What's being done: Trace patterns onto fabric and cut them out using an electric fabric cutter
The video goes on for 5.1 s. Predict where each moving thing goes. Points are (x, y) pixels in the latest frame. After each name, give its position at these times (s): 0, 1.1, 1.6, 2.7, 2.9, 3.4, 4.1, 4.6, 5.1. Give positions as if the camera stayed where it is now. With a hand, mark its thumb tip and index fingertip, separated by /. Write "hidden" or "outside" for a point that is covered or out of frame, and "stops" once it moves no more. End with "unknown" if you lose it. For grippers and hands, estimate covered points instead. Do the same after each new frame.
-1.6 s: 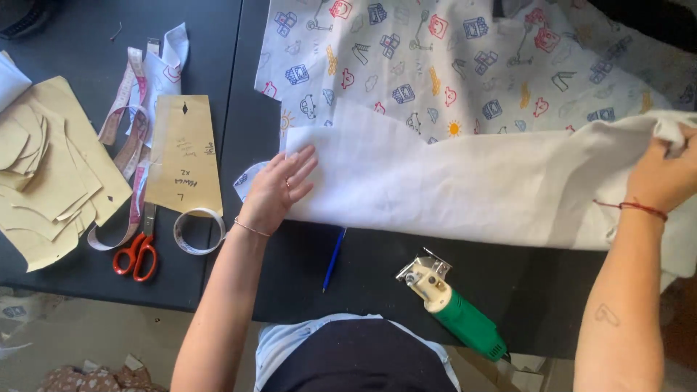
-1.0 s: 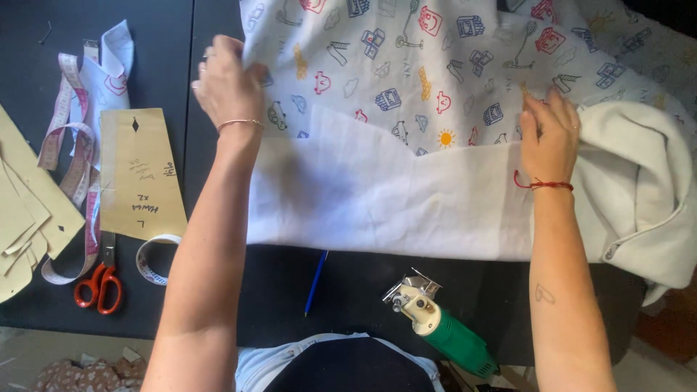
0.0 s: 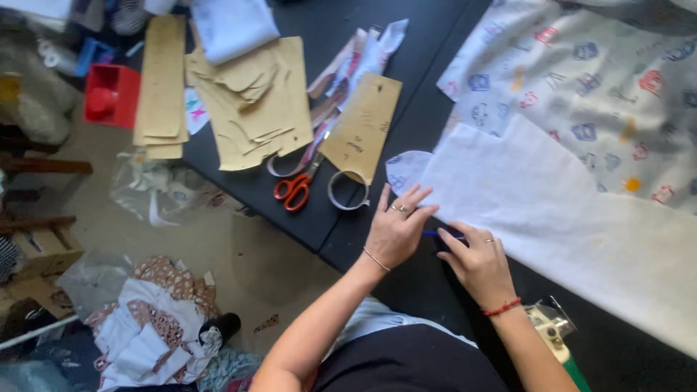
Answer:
blue pen with white cap: (444, 234) (333, 191) (278, 76) (266, 83) (262, 62) (256, 63) (394, 235) (655, 306) outside
long tan paper pattern piece: hidden hidden hidden hidden (214, 104) (235, 103) (291, 149) (539, 226) (582, 232)
stack of tan paper patterns: (256, 107) (264, 108) (251, 70) (250, 75) (254, 51) (256, 50) (256, 101) stops
left hand: (428, 217)/(438, 207) (221, 137)/(227, 139) (234, 158)/(225, 132) (170, 90)/(182, 94) (208, 138)/(216, 124) (247, 148)/(240, 133) (325, 209)/(330, 206) (461, 248)/(481, 236) (484, 259)/(512, 211)
right hand: (441, 254)/(441, 234) (281, 172)/(284, 159) (246, 69)/(242, 69) (237, 79)/(228, 66) (222, 52)/(222, 46) (210, 49)/(219, 47) (337, 204)/(368, 176) (635, 273)/(659, 271) (689, 285)/outside

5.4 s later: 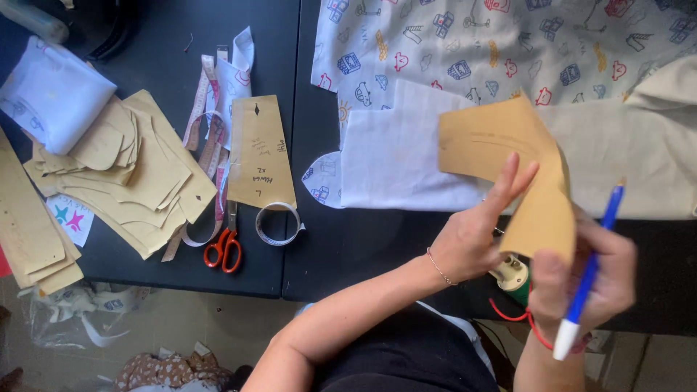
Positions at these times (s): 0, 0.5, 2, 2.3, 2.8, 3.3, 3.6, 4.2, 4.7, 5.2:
blue pen with white cap: (590, 270) (570, 200) (556, 182) (571, 181) (369, 131) (386, 106) (405, 111) (478, 115) (602, 153) (579, 185)
long tan paper pattern piece: (523, 163) (455, 172) (444, 160) stops
left hand: (515, 246)/(509, 172) (411, 196)/(401, 186) (379, 166)/(385, 160) (426, 198)/(425, 157) (426, 194)/(416, 174) (427, 196)/(422, 172) (429, 195)/(424, 165) (428, 196)/(427, 156) (441, 191)/(448, 157) (504, 174)/(538, 170)
right hand: (560, 261)/(580, 231) (538, 181)/(571, 168) (529, 171)/(554, 160) (550, 161)/(575, 146) (353, 152)/(352, 150) (361, 120)/(362, 116) (380, 116)/(383, 113) (454, 108)/(455, 108) (573, 141)/(575, 142) (570, 167)/(571, 162)

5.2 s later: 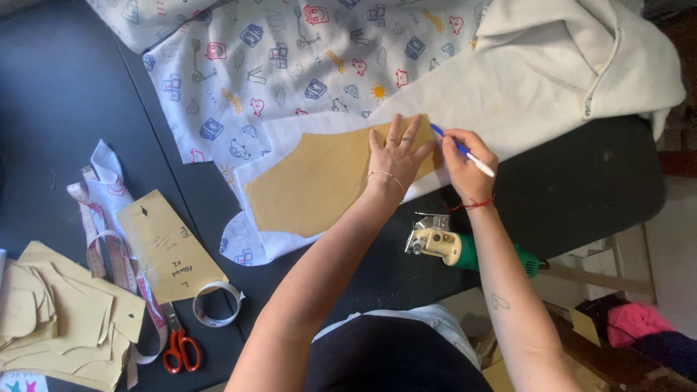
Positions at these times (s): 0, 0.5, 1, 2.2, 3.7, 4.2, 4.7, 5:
blue pen with white cap: (462, 149) (404, 201) (365, 208) (302, 229) outside outside outside outside
long tan paper pattern piece: (340, 174) (340, 174) (340, 174) (340, 174) (573, 347) outside (551, 385) (551, 385)
left hand: (405, 162)/(432, 144) (343, 205)/(344, 194) (307, 238)/(309, 223) (260, 221)/(266, 219) unknown
right hand: (447, 137)/(446, 132) (378, 208)/(376, 199) (345, 226)/(341, 221) (280, 244)/(275, 240) outside outside outside outside/(556, 385)

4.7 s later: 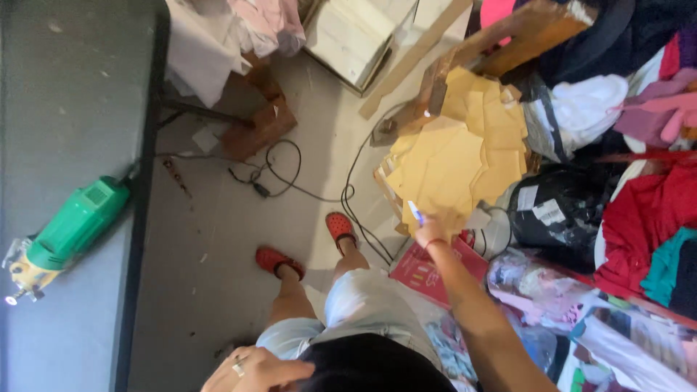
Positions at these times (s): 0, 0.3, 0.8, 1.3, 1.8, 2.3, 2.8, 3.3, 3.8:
blue pen with white cap: (418, 216) (253, 274) outside outside outside stops
green electric fabric cutter: (68, 234) (68, 234) (68, 234) (47, 221) outside outside outside outside outside
left hand: (314, 381)/(307, 378) (237, 319)/(211, 282) outside outside outside outside outside outside outside
right hand: (419, 220)/(416, 215) (237, 275)/(214, 270) (61, 277)/outside (27, 257)/(31, 228) outside outside outside outside outside

